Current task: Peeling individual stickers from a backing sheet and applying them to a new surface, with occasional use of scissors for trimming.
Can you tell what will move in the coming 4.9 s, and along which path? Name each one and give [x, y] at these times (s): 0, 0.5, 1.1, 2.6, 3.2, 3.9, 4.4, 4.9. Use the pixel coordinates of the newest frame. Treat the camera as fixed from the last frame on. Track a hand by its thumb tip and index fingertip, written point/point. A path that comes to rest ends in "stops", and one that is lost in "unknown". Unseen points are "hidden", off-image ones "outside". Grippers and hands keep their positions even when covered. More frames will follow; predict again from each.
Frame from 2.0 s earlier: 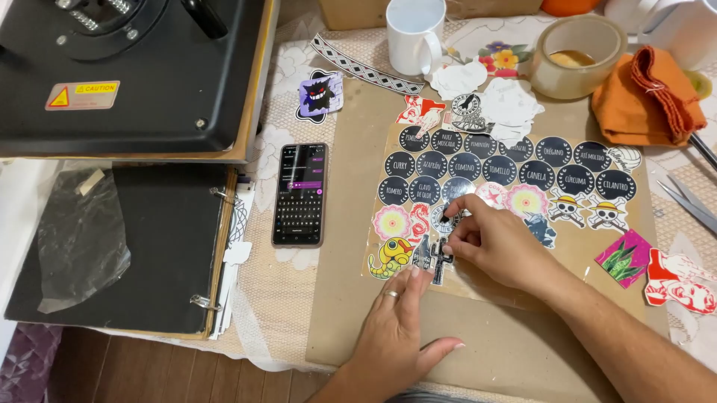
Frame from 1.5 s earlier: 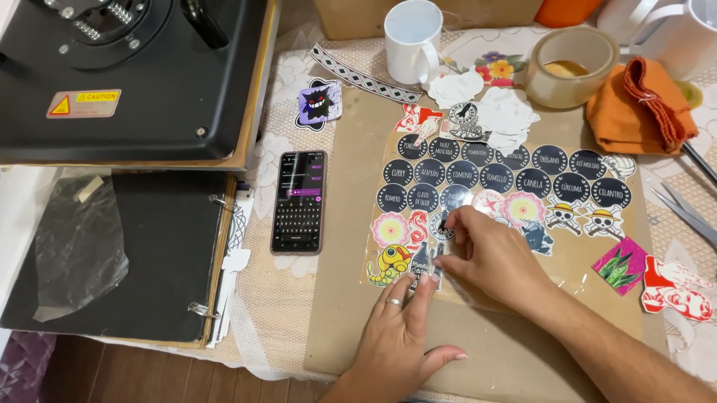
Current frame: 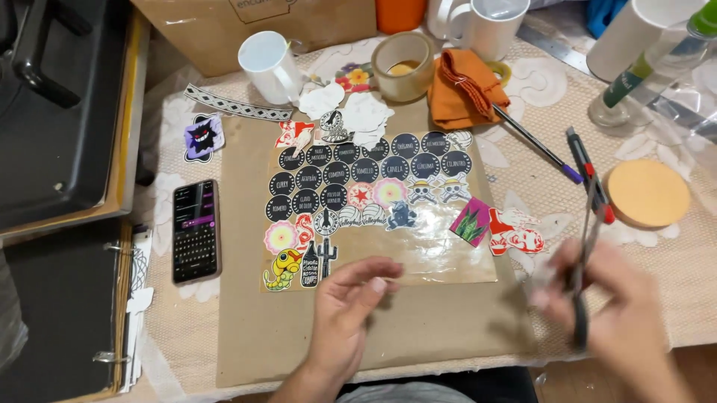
black-handled scissors: [583, 274] [451, 317] [454, 310] [576, 204] [576, 204] [576, 204] hidden hidden
red and white waving man sticker: [515, 235] [515, 235] [515, 235] [502, 235] [449, 321] [398, 370] [362, 350] [369, 251]
left hand: [383, 282]/[388, 263] [421, 275]/[431, 270] [414, 283]/[426, 266] [370, 290]/[328, 260] [419, 378]/[405, 378] [390, 390]/[397, 381] [355, 337]/[275, 297] [362, 321]/[297, 277]
right hand: [531, 295]/[553, 276] [422, 347]/[438, 333] [430, 319]/[440, 317] [522, 245]/[524, 234] [494, 334]/[477, 322] [423, 396]/[417, 382] [374, 351]/[361, 335] [363, 245]/[357, 236]

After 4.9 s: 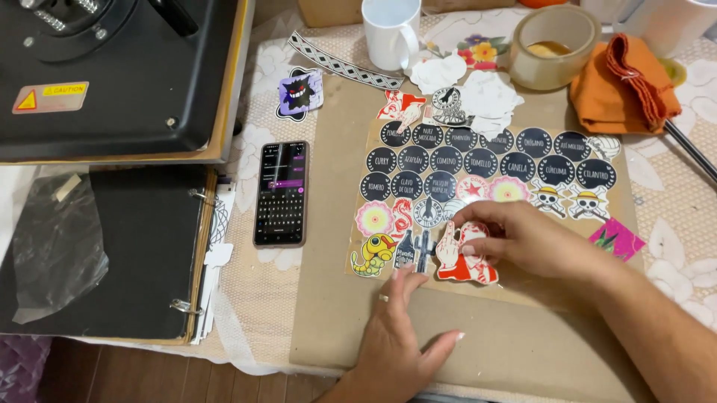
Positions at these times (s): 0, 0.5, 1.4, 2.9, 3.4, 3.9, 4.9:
left hand: [459, 332]/[400, 271] [468, 331]/[416, 268] [464, 333]/[407, 265] [433, 300]/[433, 182] [431, 300]/[432, 179] [420, 271]/[416, 173] [439, 276]/[421, 180]
right hand: [464, 247]/[454, 235] [456, 257]/[446, 222] [450, 255]/[459, 213] [456, 273]/[453, 258] [455, 276]/[450, 265] [456, 257]/[453, 223] [448, 271]/[454, 246]

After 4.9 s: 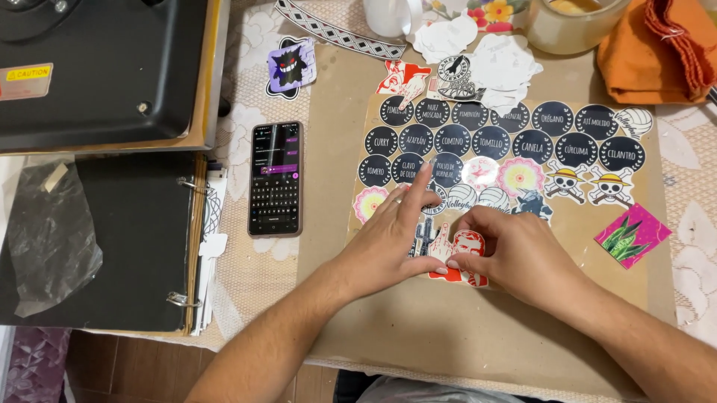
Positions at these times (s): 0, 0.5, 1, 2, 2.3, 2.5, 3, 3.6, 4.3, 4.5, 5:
red and white waving man sticker: [459, 256] [459, 256] [462, 263] [463, 263] [462, 261] [462, 262] [464, 270] stops
left hand: [445, 269]/[425, 168] [447, 275]/[435, 174] [449, 276]/[432, 171] [425, 256]/[441, 178] [428, 255]/[446, 175] [425, 249]/[446, 175] [425, 250]/[461, 182] [440, 245]/[473, 176] [437, 245]/[469, 185] [436, 245]/[464, 181] [439, 238]/[441, 153]
right hand: [455, 264]/[462, 236] [472, 258]/[489, 221] [468, 255]/[465, 247] [451, 273]/[454, 229] [457, 256]/[454, 229] [458, 254]/[452, 232] [464, 261]/[461, 251] [460, 260]/[460, 250] [463, 262]/[461, 252] [459, 262]/[457, 251] [454, 258]/[459, 224]

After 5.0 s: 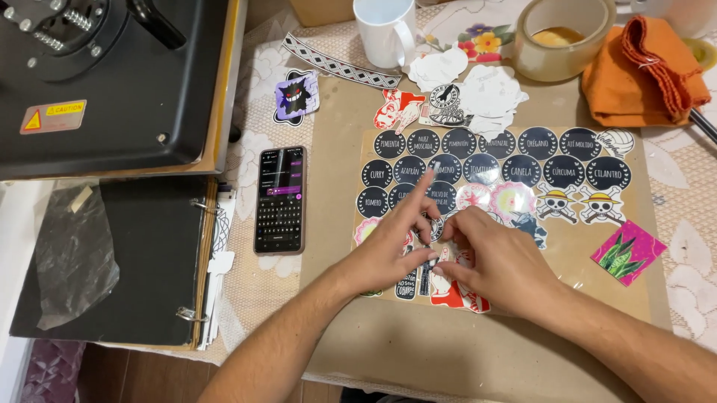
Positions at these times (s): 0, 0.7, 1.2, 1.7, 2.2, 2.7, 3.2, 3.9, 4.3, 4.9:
strip of clear tape: hidden hidden hidden hidden hidden hidden hidden [390, 37] [383, 46] [496, 287]
left hand: [430, 253]/[428, 173] [428, 234]/[431, 200] [432, 247]/[437, 215] [405, 224]/[401, 187] [385, 215]/[387, 188] [381, 214]/[380, 190] [383, 214]/[381, 188] [382, 211]/[383, 186] [378, 207]/[356, 163] [477, 290]/[441, 212]
right hand: [446, 273]/[450, 240] [445, 241]/[451, 220] [446, 232]/[446, 215] [461, 220]/[462, 203] [412, 45]/[416, 47] [401, 10]/[397, 14] [399, 13]/outside [401, 17]/[399, 25] [388, 36]/[391, 32] [541, 316]/[526, 294]

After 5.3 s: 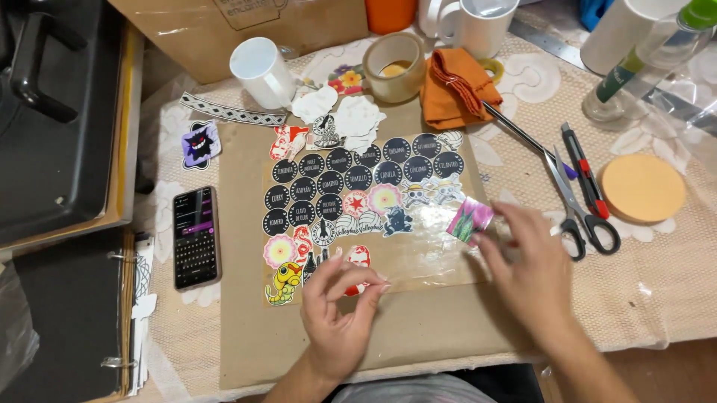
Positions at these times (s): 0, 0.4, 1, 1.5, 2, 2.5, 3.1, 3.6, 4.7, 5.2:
black-handled scissors: [572, 206] [572, 206] [572, 206] [572, 206] [572, 206] [572, 206] [572, 206] [582, 209] [472, 294] [473, 294]
pink plant sticker: [469, 221] [479, 212] [514, 236] hidden hidden hidden [518, 233] stops
basketball hoop sticker: [324, 135] [324, 135] [324, 135] [321, 134] [325, 132] [321, 120] [426, 264] stops
round rocket sticker: [322, 125] [322, 125] [322, 125] [319, 124] [317, 122] [312, 101] [422, 243] stops
strip of clear tape: [399, 285] [342, 250] [271, 207] [223, 177] [222, 170] [221, 165] hidden hidden [412, 256] [420, 254]
left hand: [383, 286]/[337, 257] [332, 278]/[276, 264] [283, 214]/[266, 213] [251, 208]/[194, 204] [255, 209]/[207, 204] [264, 207]/[219, 199] [303, 227]/[245, 193] [368, 260]/[336, 204] [377, 262]/[366, 172] [387, 260]/[375, 175]
right hand: [475, 238]/[489, 207] [497, 229]/[498, 228] [555, 246]/[532, 240] [318, 139]/[315, 128] [335, 145]/[330, 114] [331, 112]/[332, 98] [575, 228]/[596, 199] [591, 237]/[600, 200] [456, 341]/[460, 336] [438, 346]/[459, 324]

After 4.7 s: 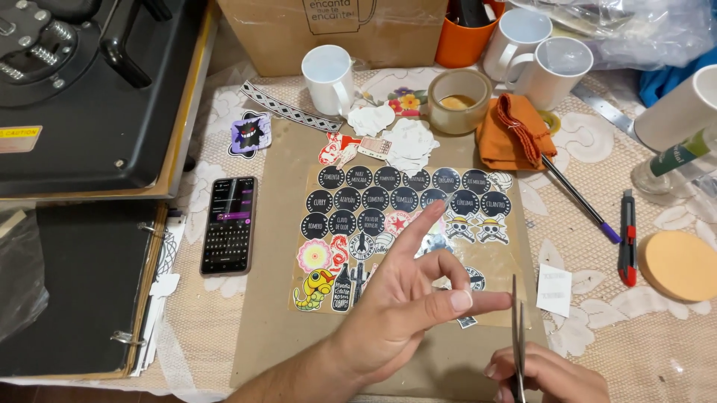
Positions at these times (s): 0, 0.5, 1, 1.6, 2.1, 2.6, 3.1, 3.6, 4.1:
black-handled scissors: [518, 345] [519, 345] [513, 316] [570, 276] [577, 270] stops
round rocket sticker: [473, 280] [473, 280] [473, 280] [473, 280] [472, 286] [475, 283] [463, 258] [495, 255] [494, 259]
strip of clear tape: [493, 300] [497, 299] [465, 264] hidden hidden hidden hidden hidden hidden
left hand: [462, 301]/[446, 204] [469, 300]/[451, 209] [462, 275]/[393, 175] [437, 265]/[375, 219] [462, 312]/[445, 307] [464, 315]/[458, 271] [456, 268]/[368, 186] [459, 265]/[483, 175] [459, 260]/[485, 173]
right hand: [495, 390]/[496, 385] [474, 392]/[497, 372] [535, 323]/[539, 311] [576, 316]/[579, 268] [461, 316]/[462, 270] [480, 285]/[478, 272] [471, 246]/[464, 270] [471, 250]/[456, 272] [469, 252]/[449, 266]

